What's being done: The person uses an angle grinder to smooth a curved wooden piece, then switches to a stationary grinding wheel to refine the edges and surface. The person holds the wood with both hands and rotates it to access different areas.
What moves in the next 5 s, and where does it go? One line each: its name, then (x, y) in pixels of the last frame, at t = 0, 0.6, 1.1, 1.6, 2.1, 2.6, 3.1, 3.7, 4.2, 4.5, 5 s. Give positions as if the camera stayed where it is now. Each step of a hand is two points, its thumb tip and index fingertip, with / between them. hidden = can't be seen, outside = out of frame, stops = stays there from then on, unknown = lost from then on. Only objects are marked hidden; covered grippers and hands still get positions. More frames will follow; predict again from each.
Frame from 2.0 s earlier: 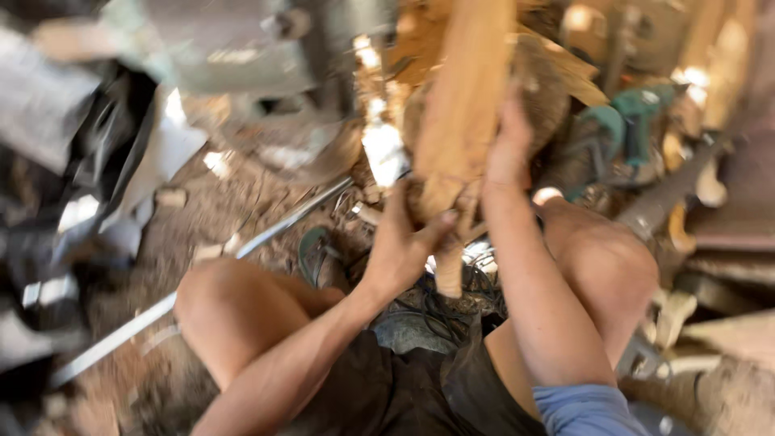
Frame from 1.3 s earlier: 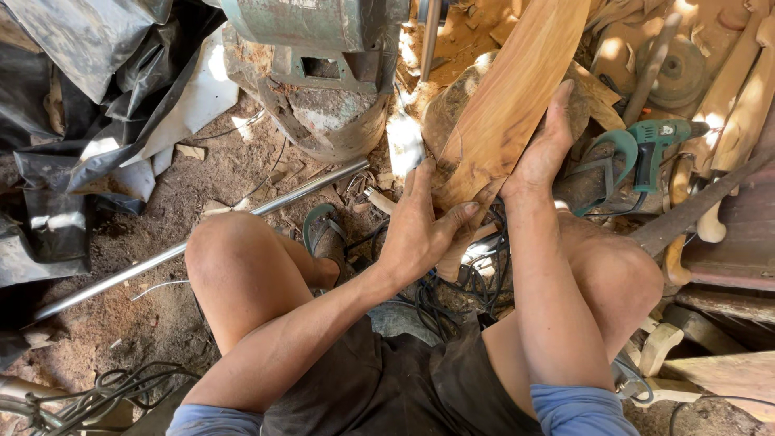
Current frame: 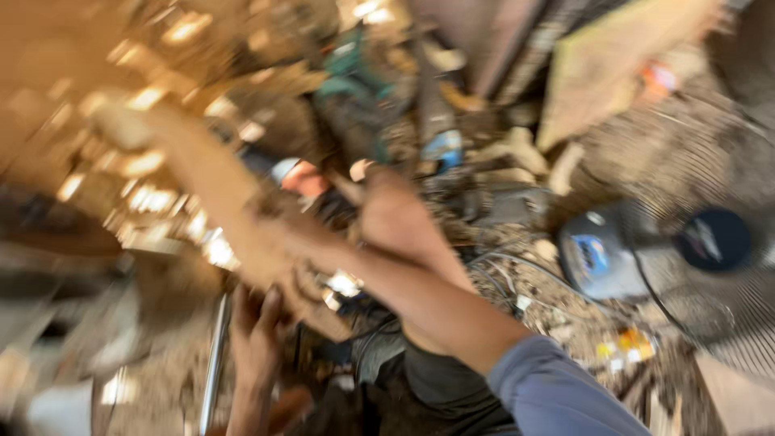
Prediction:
curved wooden knife sheath: (224, 194) (231, 204) (237, 207) (179, 213) (142, 194) (129, 212) (135, 214) (145, 226) (154, 231) (154, 235) (162, 248)
left hand: (277, 293)/(267, 272) (256, 298)/(245, 267) (256, 299)/(251, 269) (257, 297)/(221, 263) (224, 243)/(207, 233) (180, 238)/(178, 224) (169, 240)/(171, 234) (184, 252)/(188, 247) (205, 260)/(201, 261) (217, 267)/(212, 273) (235, 288)/(228, 287)
right hand: (273, 207)/(268, 206) (259, 173)/(224, 171) (262, 169)/(220, 177) (168, 153)/(134, 189) (130, 146)/(123, 169) (97, 173)/(89, 200) (112, 180)/(93, 194) (121, 191)/(103, 196) (132, 204)/(116, 193) (136, 211)/(127, 202) (144, 230)/(135, 222)

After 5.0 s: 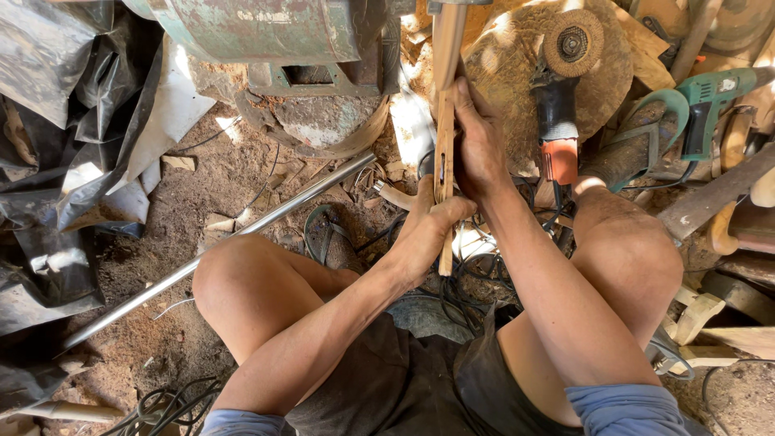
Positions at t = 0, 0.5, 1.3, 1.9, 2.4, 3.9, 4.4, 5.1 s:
curved wooden knife sheath: (446, 109) (489, 111) (472, 79) (460, 87) (454, 94) (470, 86) (453, 88) (450, 99)
left hand: (470, 211)/(425, 180) (479, 242)/(425, 189) (496, 140)/(462, 112) (481, 141)/(451, 120) (474, 167)/(448, 145) (491, 179)/(456, 142) (480, 154)/(439, 115) (475, 180)/(428, 145)
right hand: (462, 85)/(446, 63) (526, 97)/(484, 84) (500, 25)/(458, 22) (480, 37)/(457, 20) (473, 58)/(462, 34) (496, 47)/(463, 42) (472, 24)/(455, 28) (467, 48)/(456, 24)

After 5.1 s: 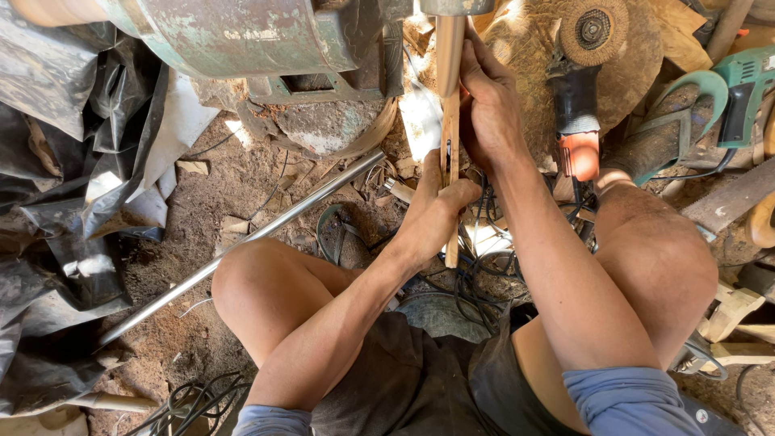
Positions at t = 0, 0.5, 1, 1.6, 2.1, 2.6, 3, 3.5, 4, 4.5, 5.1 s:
curved wooden knife sheath: (451, 107) (445, 117) (445, 134) (474, 139) (485, 112) (471, 97) (472, 98) (476, 97) (473, 91) (469, 98) (458, 107)
left hand: (476, 193)/(430, 153) (470, 213)/(423, 174) (469, 241)/(424, 193) (486, 265)/(431, 212) (481, 245)/(435, 183) (495, 163)/(469, 130) (504, 141)/(468, 114) (512, 148)/(467, 113) (498, 135)/(460, 106) (497, 147)/(463, 118) (489, 182)/(450, 150)
right hand: (466, 53)/(455, 26) (460, 81)/(451, 54) (459, 109)/(448, 80) (506, 126)/(469, 107) (524, 91)/(488, 72) (491, 34)/(468, 9) (489, 34)/(469, 34) (507, 13)/(475, 21) (493, 15)/(465, 16) (484, 31)/(458, 38) (471, 57)/(454, 33)

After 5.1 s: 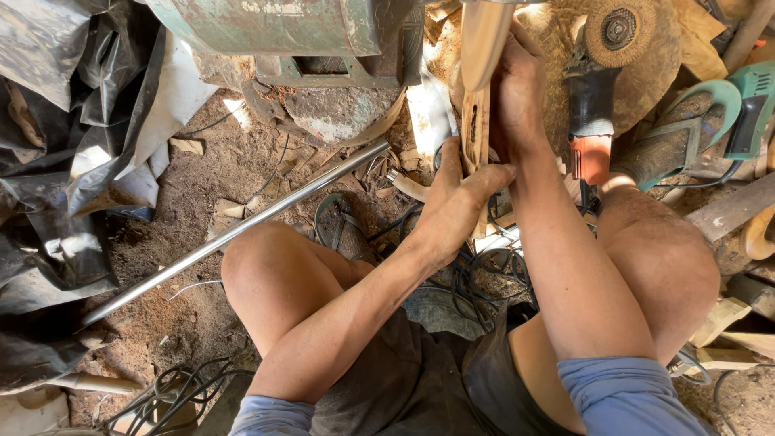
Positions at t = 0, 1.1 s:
curved wooden knife sheath: (478, 94) (496, 104)
left hand: (509, 176)/(465, 140) (503, 233)/(445, 182)
right hand: (496, 41)/(479, 13) (540, 79)/(506, 73)

